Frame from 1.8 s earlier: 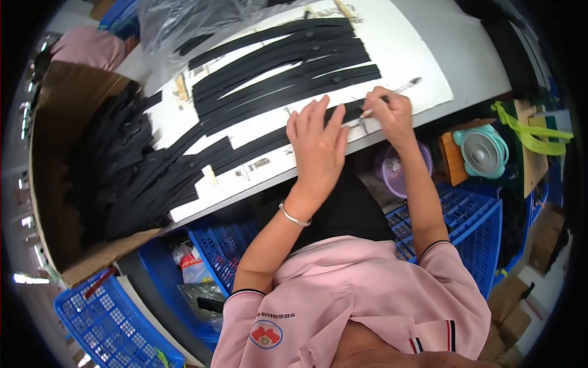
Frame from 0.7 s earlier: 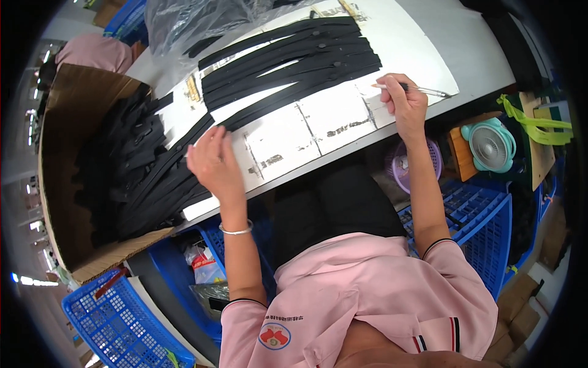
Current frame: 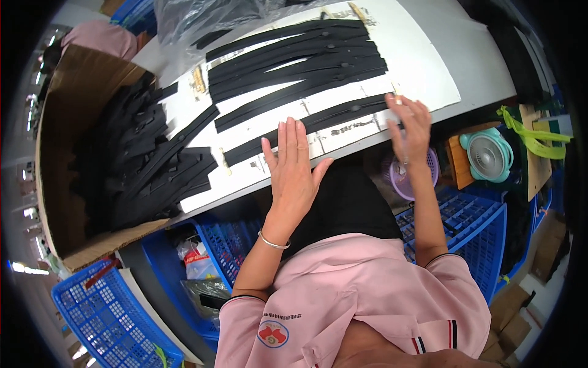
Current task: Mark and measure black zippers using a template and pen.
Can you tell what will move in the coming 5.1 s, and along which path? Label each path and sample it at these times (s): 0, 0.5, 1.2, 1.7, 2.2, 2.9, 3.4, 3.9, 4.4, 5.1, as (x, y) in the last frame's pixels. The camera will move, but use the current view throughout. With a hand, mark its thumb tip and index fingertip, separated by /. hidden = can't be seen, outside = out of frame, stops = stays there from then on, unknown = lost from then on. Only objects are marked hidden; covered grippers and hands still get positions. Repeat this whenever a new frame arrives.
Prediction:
clear pen with black grip: (403, 143) (419, 130) (293, 122) (290, 126) (322, 116) (342, 107) (346, 108) (340, 108) (402, 85) (395, 91)
black zipper: (310, 123) (301, 129) (297, 131) (299, 131) (303, 130) (306, 130) (310, 129) stops
left hand: (328, 161)/(299, 123) (285, 173)/(248, 150) (290, 172)/(251, 148) (291, 172)/(251, 148) (288, 172)/(251, 150) (330, 166)/(306, 129) (328, 161)/(310, 134) (323, 159)/(310, 132) (324, 154)/(314, 129) (361, 116)/(361, 107)
right hand: (388, 119)/(390, 101) (397, 106)/(397, 94) (266, 134)/(268, 132) (267, 142)/(270, 141) (293, 126)/(296, 132) (317, 110)/(322, 113) (321, 113)/(324, 116) (324, 120)/(325, 124) (379, 88)/(376, 91) (372, 93)/(372, 96)

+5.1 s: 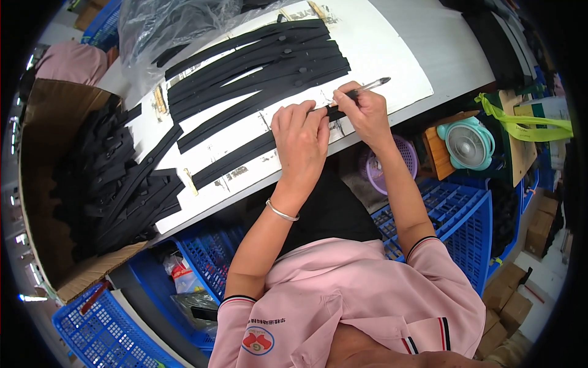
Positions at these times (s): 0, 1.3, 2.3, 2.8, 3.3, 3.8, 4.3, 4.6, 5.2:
clear pen with black grip: (359, 91) (384, 85) (336, 158) (373, 143) (271, 131) (247, 139) (247, 144) (281, 124) (301, 108)
black zipper: (273, 141) (261, 106) stops
black zipper: (136, 178) (136, 176) (232, 160) (260, 143) (258, 146) (256, 147) (260, 145) (263, 143) (265, 142)
left hand: (324, 121)/(323, 112) (198, 139)/(190, 120) (297, 151)/(281, 124) (246, 182)/(215, 163) (250, 182)/(217, 164) (253, 181)/(218, 164) unknown
right hand: (335, 96)/(336, 98) (360, 88)/(356, 90) (318, 143)/(314, 125) (359, 121)/(356, 107) (244, 140)/(241, 137) (224, 152)/(229, 148) (228, 158)/(238, 160) (253, 134)/(256, 141) (277, 116)/(282, 121)

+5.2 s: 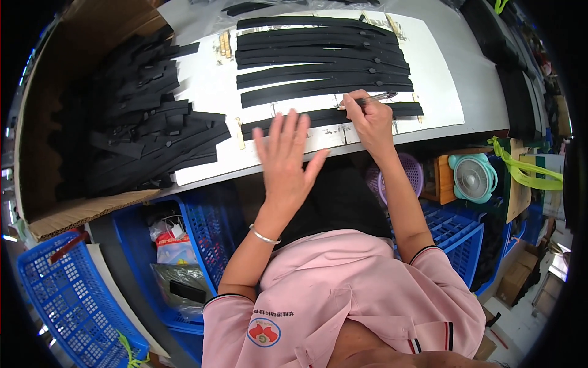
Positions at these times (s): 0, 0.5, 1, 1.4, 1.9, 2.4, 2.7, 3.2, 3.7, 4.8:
clear pen with black grip: (367, 99) (363, 102) (415, 104) (417, 102) (408, 105) (406, 106) (429, 116) (426, 112) (422, 109) (362, 154)
black zipper: (323, 72) (323, 72) (323, 72) (323, 72) (323, 72) (323, 72) (325, 76) (314, 52) stops
black zipper: (326, 86) (326, 86) (326, 86) (326, 86) (326, 86) (326, 86) (326, 90) (315, 62) stops
black zipper: (331, 117) (330, 117) (329, 117) (328, 117) (325, 119) (323, 119) (325, 101) (315, 69) stops
black zipper: hidden hidden hidden hidden hidden hidden hidden (156, 167) (144, 164) (294, 126)
bunch of black zippers: (318, 41) (318, 41) (318, 41) (318, 41) (318, 41) (318, 41) (324, 46) (311, 29) stops
right hand: (345, 98)/(345, 105) (344, 105)/(343, 112) (393, 99)/(384, 106) (398, 97)/(392, 102) (393, 99)/(391, 102) (391, 104)/(389, 109) (408, 109)/(402, 116) (406, 104)/(399, 110) (401, 102)/(394, 107) (356, 131)/(359, 115)

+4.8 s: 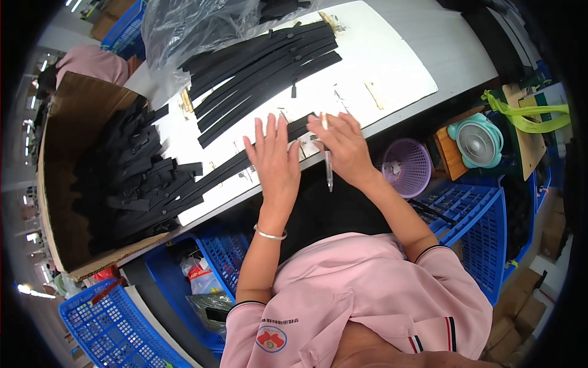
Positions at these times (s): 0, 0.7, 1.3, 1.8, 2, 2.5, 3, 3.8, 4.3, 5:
clear pen with black grip: (328, 161) (391, 133) (283, 125) (268, 138) (270, 137) (276, 137) (321, 104) (310, 109) (349, 132) (368, 125)
black zipper: (234, 166) (278, 138) (269, 145) (269, 145) (269, 146) (276, 142) (280, 138) (287, 131) (299, 133) (291, 132)
left hand: (295, 143)/(283, 120) (273, 177)/(243, 158) (278, 179)/(246, 160) unknown
right hand: (318, 141)/(312, 125) (380, 110)/(376, 97) (257, 139)/(257, 140) (247, 149)/(248, 144) (250, 149)/(255, 150) (258, 151)/(262, 154) (299, 110)/(302, 118) (296, 119)/(300, 126) (336, 120)/(336, 103) (360, 112)/(361, 96)

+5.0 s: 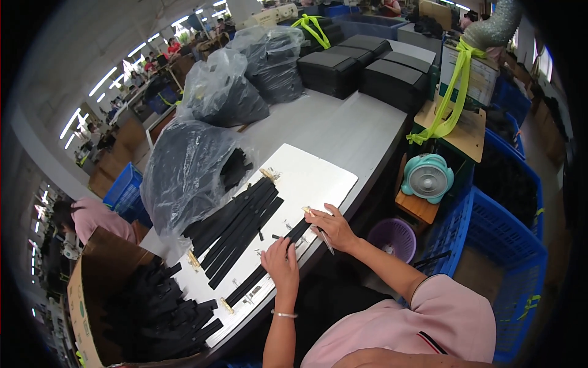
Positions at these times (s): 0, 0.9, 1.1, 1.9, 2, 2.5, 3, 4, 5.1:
clear pen with black grip: (322, 235) (311, 210) (311, 214) (310, 213) (309, 213) (325, 199) (322, 193) (315, 192) (332, 230)
black zipper: (270, 262) (271, 264) (270, 267) (270, 265) (269, 265) (274, 264) (252, 249) stops
black zipper: hidden hidden hidden hidden hidden (184, 344) (184, 344) (177, 339) (262, 267)
left hand: (293, 248)/(285, 240) (299, 239)/(297, 236) (300, 239)/(297, 236) unknown
right hand: (314, 228)/(307, 217) (298, 220)/(300, 220) (300, 223)/(302, 226) (300, 227)/(304, 229) (299, 228)/(304, 229) (312, 209)/(312, 216) (309, 202)/(308, 207) (301, 201)/(300, 207) (317, 224)/(308, 215)

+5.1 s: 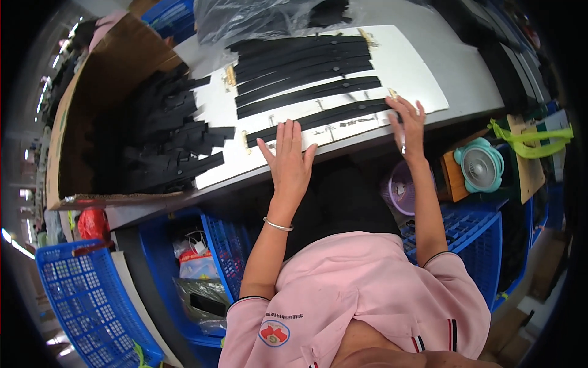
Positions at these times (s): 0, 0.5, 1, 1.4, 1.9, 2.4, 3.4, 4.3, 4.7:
clear pen with black grip: (401, 132) (408, 128) (310, 115) (307, 120) (305, 122) (354, 102) (345, 106) (392, 91) (388, 94)
black zipper: (319, 119) (312, 119) (309, 121) (305, 122) (309, 121) (317, 121) hidden (322, 116) (322, 116)
left hand: (313, 145)/(294, 123) (293, 157)/(271, 136) stops
right hand: (389, 116)/(388, 101) (392, 109)/(389, 98) (286, 123)/(285, 125) (285, 127)/(287, 126) (287, 132)/(290, 136) (333, 105)/(332, 111) (330, 113)/(332, 121) (374, 91)/(372, 99) (372, 94)/(372, 101)

